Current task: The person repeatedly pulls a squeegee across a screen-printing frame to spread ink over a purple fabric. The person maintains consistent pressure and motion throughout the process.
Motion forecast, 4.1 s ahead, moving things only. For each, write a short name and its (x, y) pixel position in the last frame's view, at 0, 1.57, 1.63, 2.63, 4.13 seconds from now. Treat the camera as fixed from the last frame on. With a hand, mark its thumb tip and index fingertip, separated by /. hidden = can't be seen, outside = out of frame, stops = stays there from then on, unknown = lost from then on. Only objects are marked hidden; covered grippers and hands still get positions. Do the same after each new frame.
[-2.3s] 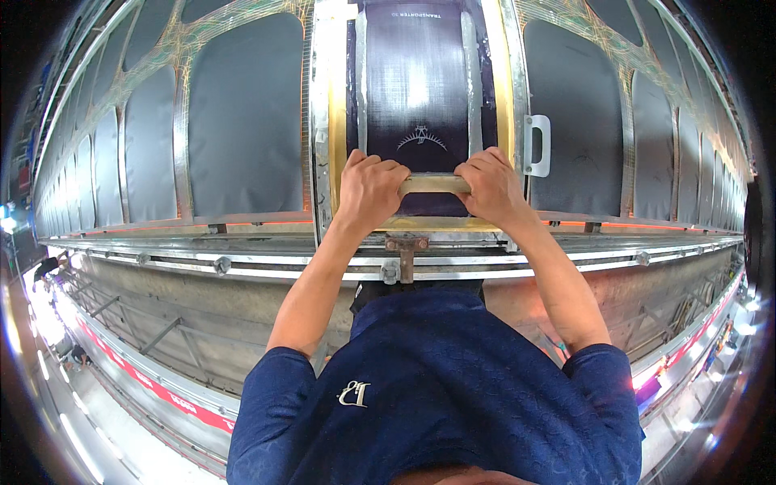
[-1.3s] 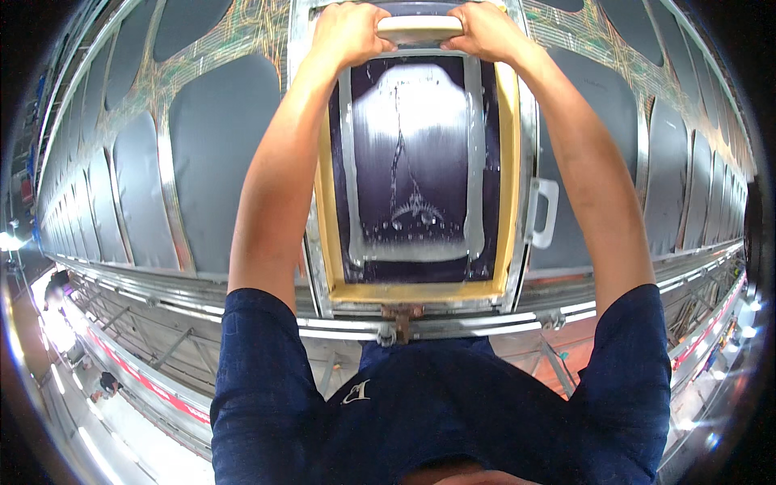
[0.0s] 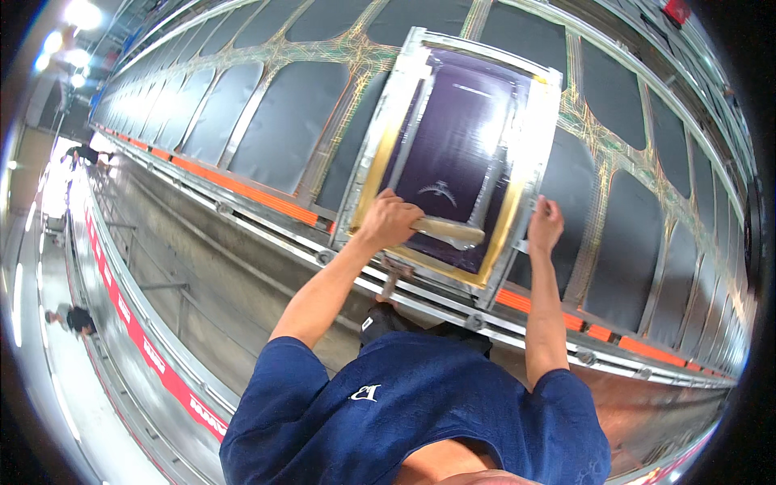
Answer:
wooden-handled squeegee: (432, 227) (429, 101) (424, 110) (445, 70) (322, 189)
metal screen-printing frame with purple mesh: (452, 155) (413, 167) (413, 167) (413, 167) (370, 129)
left hand: (412, 228)/(420, 217) (410, 104)/(412, 95) (403, 116)/(406, 108) (425, 76)/(427, 65) (305, 188)/(309, 180)
right hand: (542, 197)/(541, 205) (444, 115)/(453, 107) (439, 128)/(449, 120) (457, 85)/(464, 77) (446, 157)/(453, 165)

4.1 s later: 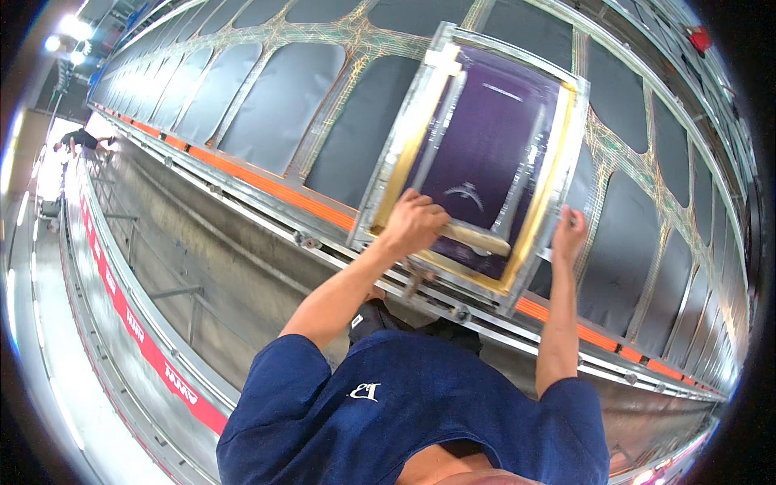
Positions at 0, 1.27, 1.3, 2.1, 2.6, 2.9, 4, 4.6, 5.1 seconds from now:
wooden-handled squeegee: (458, 234) (437, 59) (438, 57) (375, 191) (442, 59) (437, 58) (368, 196) (250, 174) (287, 96)
metal screen-printing frame with purple mesh: (478, 155) (401, 131) (401, 131) (401, 131) (401, 131) (401, 131) (408, 135) (293, 101) (293, 103)
left hand: (433, 228)/(442, 221) (416, 66)/(418, 57) (419, 65)/(421, 55) (357, 185)/(358, 177) (421, 66)/(424, 56) (419, 66)/(421, 55) (346, 196)/(351, 185) (237, 177)/(241, 164) (271, 95)/(280, 89)
right hand: (565, 208)/(565, 213) (444, 69)/(457, 61) (446, 70)/(459, 63) (392, 203)/(402, 196) (453, 75)/(465, 71) (448, 75)/(459, 71) (503, 163)/(504, 177) (357, 115)/(363, 125) (352, 105)/(368, 103)

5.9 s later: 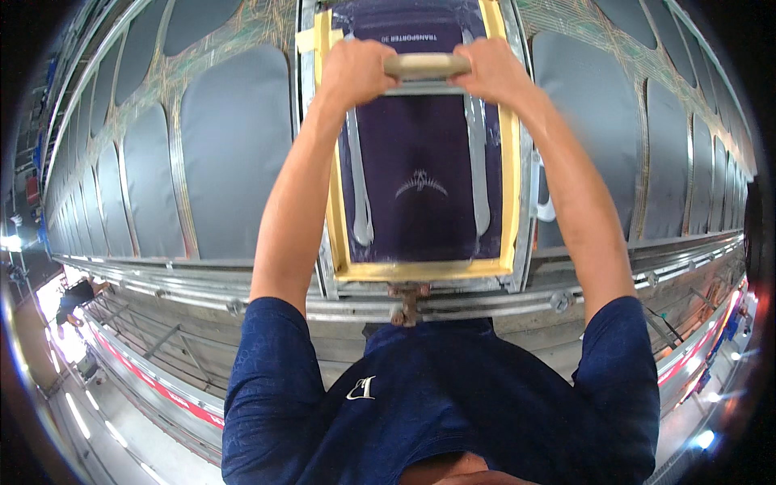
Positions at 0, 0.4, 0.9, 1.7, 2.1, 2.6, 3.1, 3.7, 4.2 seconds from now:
wooden-handled squeegee: (424, 67) (436, 221) outside (431, 229) (426, 236) (263, 263) (246, 229) (234, 42) (244, 180)
metal screen-printing frame with purple mesh: (420, 133) (420, 133) (420, 133) (420, 133) (425, 117) (263, 133) (264, 142) (248, 155) (248, 155)
left hand: (396, 84)/(391, 67) (401, 220)/(402, 212) (392, 11)/outside (400, 232)/(400, 222) (393, 242)/(398, 231) (249, 271)/(247, 262) (228, 232)/(230, 226) (219, 67)/(216, 53) (223, 189)/(221, 186)
right hand: (453, 83)/(461, 69) (466, 219)/(468, 208) (446, 8)/outside (466, 220)/(474, 196) (551, 132)/(556, 138) (362, 130)/(374, 136) (347, 140)/(361, 142) (252, 51)/(260, 33) (269, 181)/(268, 171)

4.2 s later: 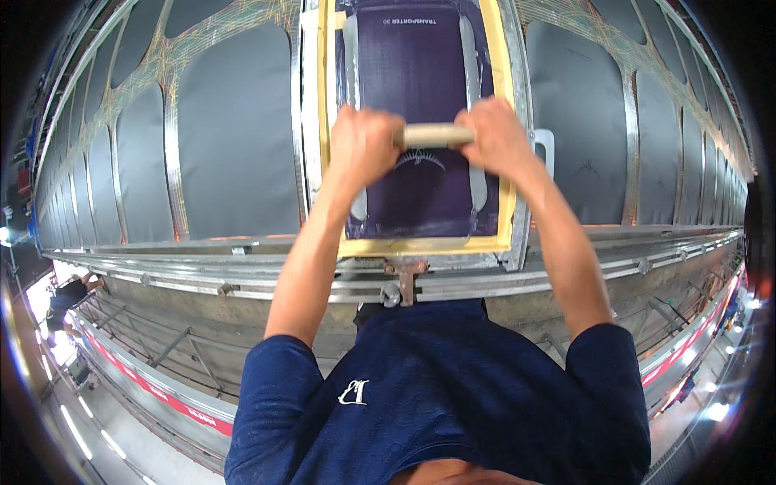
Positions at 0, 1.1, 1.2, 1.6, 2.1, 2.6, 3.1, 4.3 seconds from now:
wooden-handled squeegee: (430, 136) (422, 29) (429, 72) (427, 204) (406, 214) (258, 246) (246, 147) (258, 206)
metal screen-printing frame with purple mesh: (416, 109) (416, 109) (416, 109) (416, 109) (405, 101) (260, 118) (258, 122) (239, 128)
left hand: (393, 142)/(393, 137) (397, 41)/(390, 26) (399, 83)/(395, 72) (391, 207)/(399, 198) (366, 217)/(373, 209) (237, 255)/(239, 242) (220, 153)/(226, 143) (236, 208)/(234, 201)
right hand: (461, 143)/(463, 131) (448, 43)/(454, 32) (453, 86)/(460, 76) (501, 148)/(507, 136) (540, 109)/(543, 117) (361, 103)/(370, 111) (350, 103)/(364, 101) (284, 204)/(282, 193)

